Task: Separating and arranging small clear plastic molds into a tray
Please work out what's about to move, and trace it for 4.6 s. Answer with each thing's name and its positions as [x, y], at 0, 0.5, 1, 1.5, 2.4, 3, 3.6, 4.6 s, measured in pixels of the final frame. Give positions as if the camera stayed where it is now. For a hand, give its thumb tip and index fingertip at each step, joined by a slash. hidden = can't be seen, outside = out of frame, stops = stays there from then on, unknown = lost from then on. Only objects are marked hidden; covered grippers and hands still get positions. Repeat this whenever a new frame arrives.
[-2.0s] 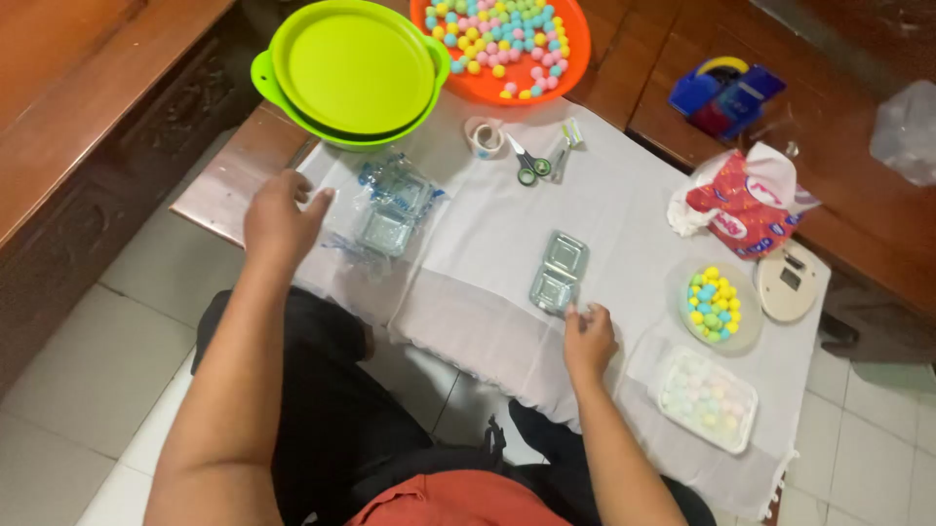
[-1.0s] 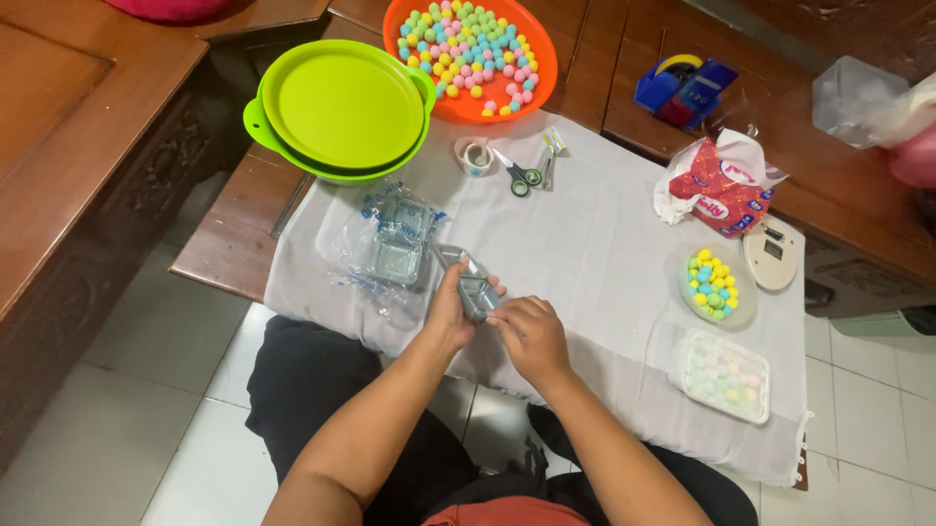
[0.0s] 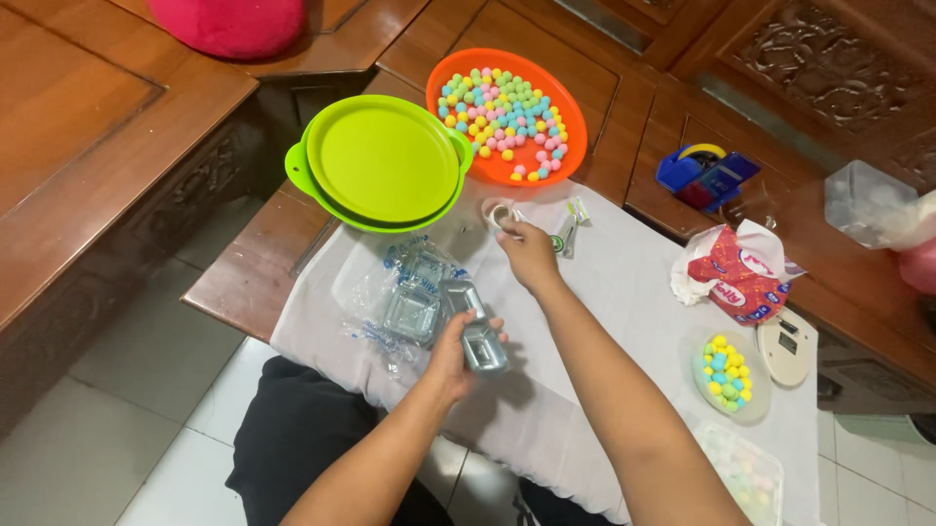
stack of clear plastic molds: [474, 326] [476, 338] [478, 349] [478, 349] [476, 356] [482, 370] [480, 370] [456, 345]
left hand: [471, 307]/[484, 315] [493, 333]/[477, 321] [496, 338]/[474, 323] [493, 338]/[474, 327] [483, 335]/[477, 341] [470, 325]/[473, 352] [475, 325]/[474, 350] [454, 314]/[448, 320]
right hand: [497, 237]/[502, 226] [489, 380]/[498, 371] [491, 392]/[491, 383] [485, 408]/[490, 389] [492, 411]/[486, 384] [495, 416]/[492, 413] [497, 411]/[497, 386] [494, 410]/[496, 397]

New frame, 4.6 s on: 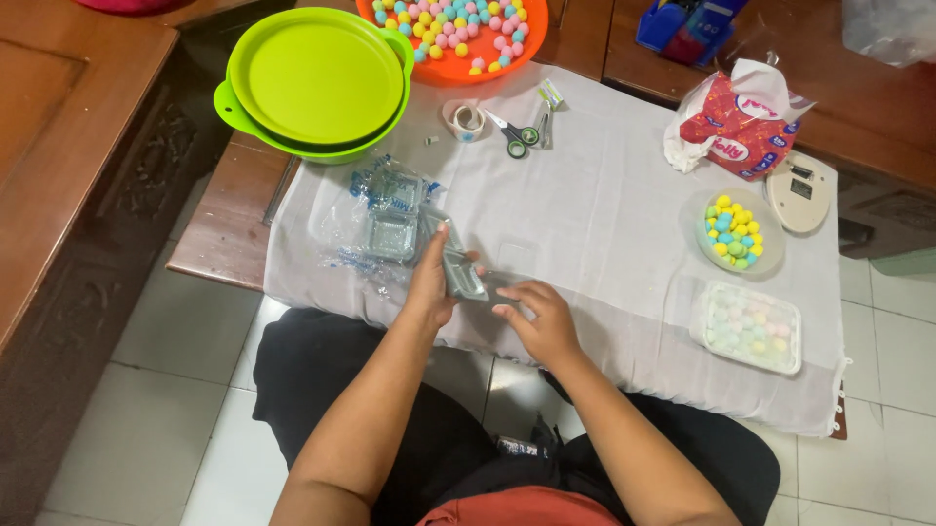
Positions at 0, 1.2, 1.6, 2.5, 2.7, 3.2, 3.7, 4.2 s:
stack of clear plastic molds: [453, 259] [479, 266] [442, 255] [452, 259] [463, 261] [474, 264] [468, 264] [461, 262]
clear hinged plastic mold: hidden [504, 272] [537, 234] [519, 243] stops
left hand: [440, 226]/[442, 238] [483, 240]/[479, 245] [437, 226]/[428, 238] [442, 226]/[441, 240] [456, 229]/[458, 245] [458, 226]/[470, 250] [457, 227]/[466, 252] [450, 228]/[457, 245]
right hand: [498, 310]/[499, 297] [510, 302]/[511, 284] [540, 252]/[540, 252] [499, 285]/[500, 276] [484, 309]/[484, 301] [484, 311]/[483, 305] [495, 293]/[478, 282] [553, 216]/[556, 212]

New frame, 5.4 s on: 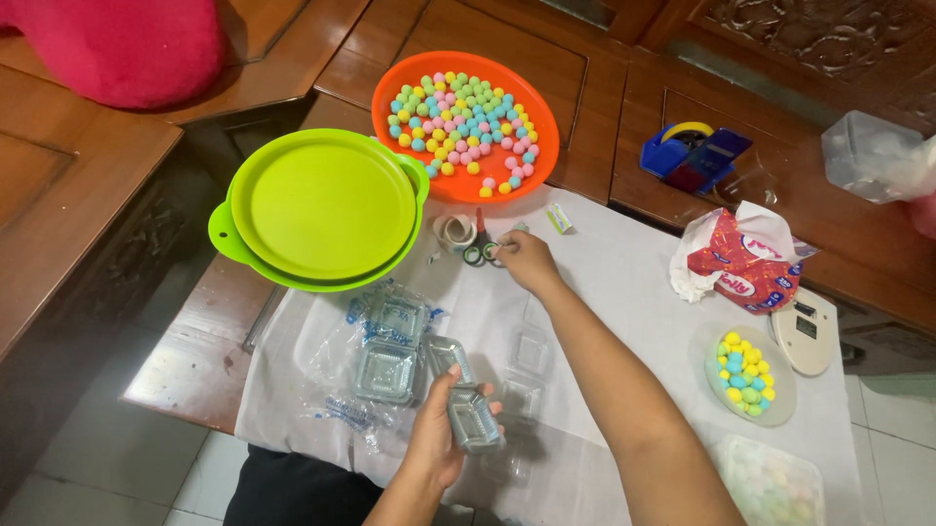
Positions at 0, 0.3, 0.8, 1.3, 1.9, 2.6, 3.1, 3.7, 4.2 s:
stack of clear plastic molds: [461, 392] [461, 393] [456, 384] [474, 422] [474, 419] [463, 402] stops
clear hinged plastic mold: hidden hidden hidden hidden [502, 435] [554, 303] [549, 301] [543, 306] [536, 306]
small green and white staple box: [559, 218] [552, 215] [476, 253] stops
left hand: [451, 372]/[467, 369] [448, 372]/[465, 368] [429, 349]/[453, 364] [445, 373]/[489, 396] [453, 374]/[481, 387] [461, 377]/[465, 386] [463, 379]/[468, 386] stops
right hand: [495, 253]/[498, 247] [560, 234]/[551, 228] [490, 345]/[488, 326] [488, 482]/[488, 476] [505, 460]/[505, 431] [547, 323]/[538, 318] [538, 327]/[533, 325] [529, 334]/[525, 328] [531, 338]/[527, 330]

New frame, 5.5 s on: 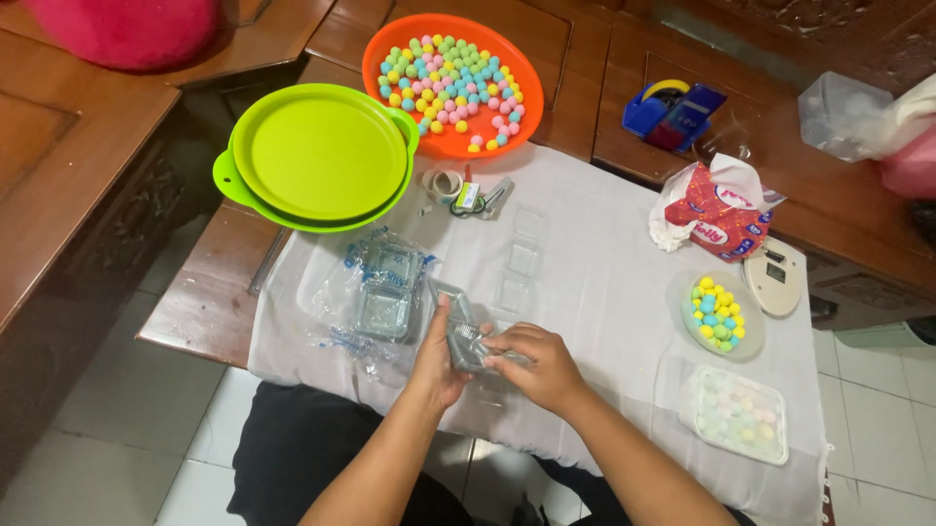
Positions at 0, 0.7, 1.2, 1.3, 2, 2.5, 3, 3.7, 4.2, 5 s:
stack of clear plastic molds: [461, 327] [459, 321] [461, 321] [468, 331] [482, 352] [484, 342] [460, 324] [483, 345] [489, 350] [491, 351]
clear hinged plastic mold: hidden hidden hidden hidden hidden [541, 387] [557, 373] [559, 396] stops
left hand: [438, 291]/[465, 312] [448, 300]/[464, 302] [445, 290]/[454, 303] [451, 298]/[458, 312] [469, 315]/[475, 335] [477, 316]/[471, 321] [457, 303]/[454, 311] [481, 316]/[473, 325] [481, 320]/[477, 329] [499, 345]/[491, 326]
right hand: [488, 360]/[486, 347] [529, 229]/[526, 232] [489, 377]/[485, 356] [489, 384]/[485, 378] [500, 398]/[495, 396] [535, 376]/[536, 371] [542, 400]/[540, 404] [503, 412]/[505, 392] [508, 397]/[503, 399] [526, 399]/[536, 387]

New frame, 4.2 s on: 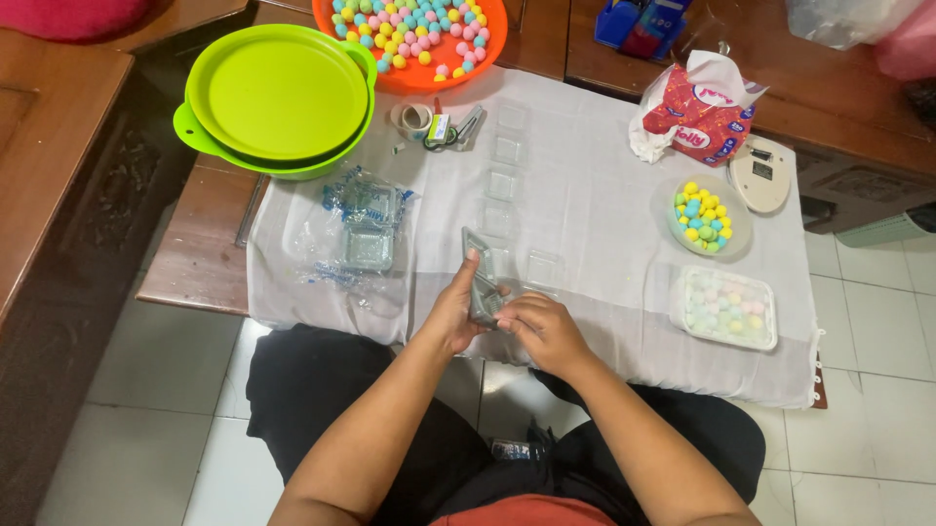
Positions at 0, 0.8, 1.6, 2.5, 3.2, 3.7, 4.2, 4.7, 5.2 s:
stack of clear plastic molds: [481, 279] [485, 281] [451, 263] [451, 271] [464, 279] [468, 278] [469, 277] [473, 276] [464, 271]
clear hinged plastic mold: hidden [515, 289] [539, 255] stops
left hand: [471, 249]/[471, 265] [491, 273]/[483, 260] [457, 247]/[444, 250] [457, 249]/[445, 257] [476, 256]/[453, 264] [467, 248]/[462, 264] [463, 247]/[462, 264] stops
right hand: [502, 318]/[498, 321] [521, 321]/[530, 308] [533, 296]/[530, 293] [550, 239]/[550, 243] [497, 314]/[495, 287] [486, 320]/[486, 320] [484, 325]/[485, 322] [482, 323]/[480, 323] [488, 309]/[481, 301]

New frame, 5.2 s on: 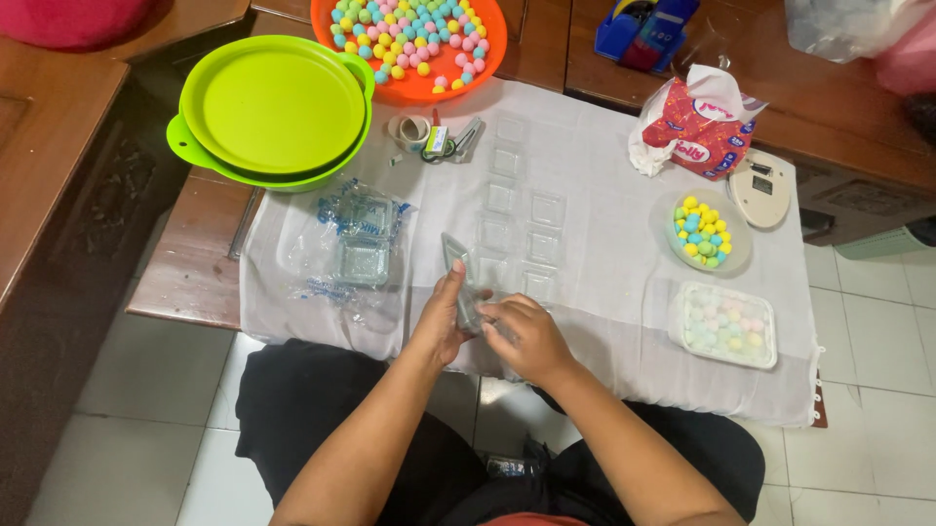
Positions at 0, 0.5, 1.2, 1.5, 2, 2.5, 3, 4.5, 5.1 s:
stack of clear plastic molds: [462, 283] [447, 278] [448, 276] [460, 279] [463, 282] [458, 279] [453, 287] [481, 301] [478, 303]
clear hinged plastic mold: hidden [590, 172] [544, 196] stops
clear hinged plastic mold: hidden hidden hidden hidden hidden hidden [549, 205] [553, 165] [546, 161]
left hand: [455, 259]/[457, 271] [447, 258]/[441, 267] [428, 250]/[438, 264] [441, 255]/[450, 269] [446, 256]/[455, 269] [441, 254]/[446, 268] [446, 266]/[444, 273] [482, 289]/[486, 291] [482, 290]/[473, 294]
right hand: [486, 323]/[479, 314] [571, 204]/[568, 209] [504, 268]/[503, 251] [476, 330]/[473, 328] [474, 339]/[470, 333] [481, 318]/[465, 309] [553, 221]/[555, 219] [534, 203]/[547, 190] [536, 216]/[547, 190]

